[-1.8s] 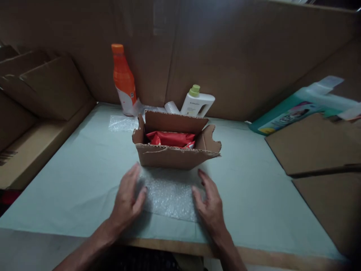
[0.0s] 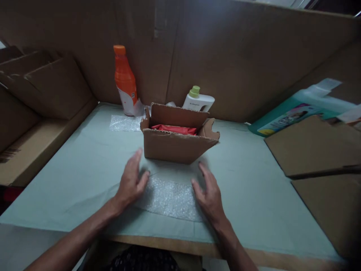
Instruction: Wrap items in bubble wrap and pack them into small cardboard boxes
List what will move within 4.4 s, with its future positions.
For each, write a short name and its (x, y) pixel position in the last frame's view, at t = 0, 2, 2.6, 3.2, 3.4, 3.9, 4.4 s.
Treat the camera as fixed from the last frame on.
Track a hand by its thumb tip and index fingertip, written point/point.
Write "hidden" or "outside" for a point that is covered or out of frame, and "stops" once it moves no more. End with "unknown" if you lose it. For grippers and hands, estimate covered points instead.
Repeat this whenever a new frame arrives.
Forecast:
wide bubble wrap sheet: (169, 198) (169, 198) (169, 198) (154, 228) (127, 268) (167, 207) (166, 191)
long bubble wrap strip: (126, 123) (138, 190) (166, 186) (164, 188) (163, 191) (149, 171) (165, 187)
left hand: (150, 172)/(147, 151) (93, 180)/(104, 173) (127, 191)/(123, 175) (126, 217)/(117, 219) (105, 260)/(91, 248) (129, 191)/(117, 195) (138, 171)/(138, 159)
right hand: (189, 178)/(192, 162) (207, 188)/(206, 187) (200, 209)/(205, 202) (204, 189)/(202, 189) (198, 197)/(198, 182) (195, 215)/(194, 211) (192, 198)/(196, 194)

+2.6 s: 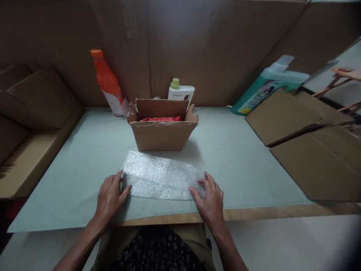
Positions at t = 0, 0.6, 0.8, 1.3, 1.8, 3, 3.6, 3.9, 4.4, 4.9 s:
wide bubble wrap sheet: (161, 191) (155, 205) (134, 229) (163, 187) (164, 179) (164, 219) (160, 194) (162, 189) (160, 188) (162, 184)
long bubble wrap strip: (162, 173) (162, 176) (159, 177) (143, 159) (162, 173) (163, 232) (157, 190) (159, 184) (157, 182) (159, 178)
left hand: (127, 183)/(121, 170) (129, 203)/(121, 207) (114, 231)/(100, 229) (127, 178)/(117, 184) (135, 164)/(133, 154) outside/(159, 259) (135, 238)/(141, 212) (151, 231)/(162, 214) (154, 213)/(160, 209) (155, 195)/(155, 184)
right hand: (195, 186)/(199, 180) (197, 169)/(195, 170) (190, 175)/(190, 162) (188, 188)/(188, 186) (188, 179)/(191, 175) (157, 187)/(151, 179) (172, 226)/(168, 211) (170, 204)/(170, 185) (173, 217)/(163, 207) (169, 204)/(162, 194)

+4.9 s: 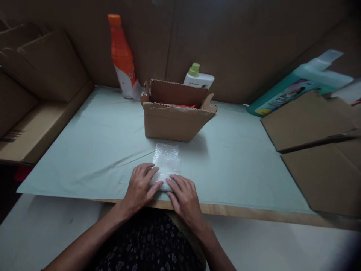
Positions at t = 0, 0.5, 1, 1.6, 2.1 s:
small cardboard box with red packets: (175, 114) (175, 114) (175, 114) (180, 114) (178, 121)
wide bubble wrap sheet: (165, 172) (163, 171) (164, 183) (203, 170) hidden
long bubble wrap strip: (166, 166) (164, 168) (164, 183) (203, 168) hidden
left hand: (159, 181)/(160, 171) (155, 171)/(153, 160) (162, 188)/(164, 179) (158, 117)/(164, 115) (154, 127)/(163, 124)
right hand: (172, 191)/(166, 181) (168, 184)/(165, 172) (168, 191)/(167, 174) (205, 174)/(200, 166) unknown

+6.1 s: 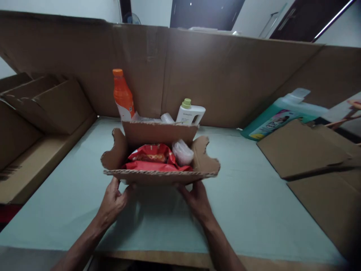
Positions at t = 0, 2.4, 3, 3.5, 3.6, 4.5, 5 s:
small cardboard box with red packets: (160, 160) (32, 142) stops
small cardboard box with white and purple packs: (330, 207) (330, 207) (311, 203) (296, 200) (242, 181) (165, 154) (166, 158)
left hand: (136, 185)/(134, 174) (124, 173)/(122, 161) (158, 144)/(155, 134) (156, 191)/(153, 168) (160, 198)/(153, 169) (138, 174)/(138, 167) (139, 177)/(137, 171)
right hand: (179, 183)/(183, 174) (163, 200)/(157, 193) unknown

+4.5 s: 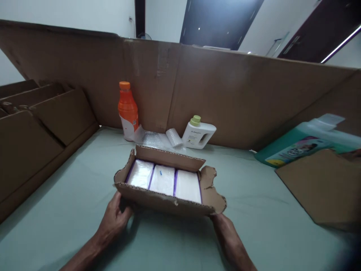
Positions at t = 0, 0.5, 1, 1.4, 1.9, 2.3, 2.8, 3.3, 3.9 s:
small cardboard box with white and purple packs: (168, 184) (168, 185) (160, 183) (160, 187) stops
small bubble wrap sheet: (174, 137) (172, 135) (233, 214) (228, 209) outside outside outside outside outside
small bubble wrap sheet: hidden hidden (223, 218) (214, 201) outside outside (173, 241) outside outside
left hand: (133, 202)/(134, 191) (133, 203)/(132, 194) (125, 206)/(116, 184) outside/(140, 244) outside/(172, 246) outside (109, 269)/(104, 268) outside outside
right hand: (213, 205)/(200, 198) (172, 138)/(171, 136) (262, 238)/(261, 232) (248, 232)/(249, 217) outside outside/(232, 265) (195, 240)/(193, 238) outside outside

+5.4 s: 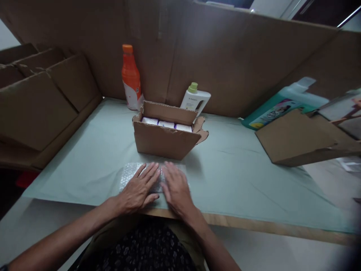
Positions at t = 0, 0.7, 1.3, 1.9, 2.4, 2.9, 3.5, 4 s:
small bubble wrap sheet: (153, 178) (155, 177) (157, 176) (159, 176) (163, 177) (178, 152) (170, 126) (171, 122)
small bubble wrap sheet: (155, 178) (154, 177) (157, 176) (159, 176) (163, 177) (178, 151) (170, 126) (171, 122)
left hand: (153, 191)/(157, 170) (136, 171)/(141, 161) (132, 188)/(139, 178) (133, 170)/(131, 164) (141, 175)/(132, 156) (135, 162)/(145, 159) (149, 123)/(144, 126) (140, 120)/(143, 114)
right hand: (166, 183)/(164, 168) (176, 172)/(171, 162) (188, 190)/(182, 184) (188, 174)/(191, 171) (185, 179)/(190, 166) (212, 170)/(201, 162) (199, 129)/(194, 133) (218, 129)/(215, 114)

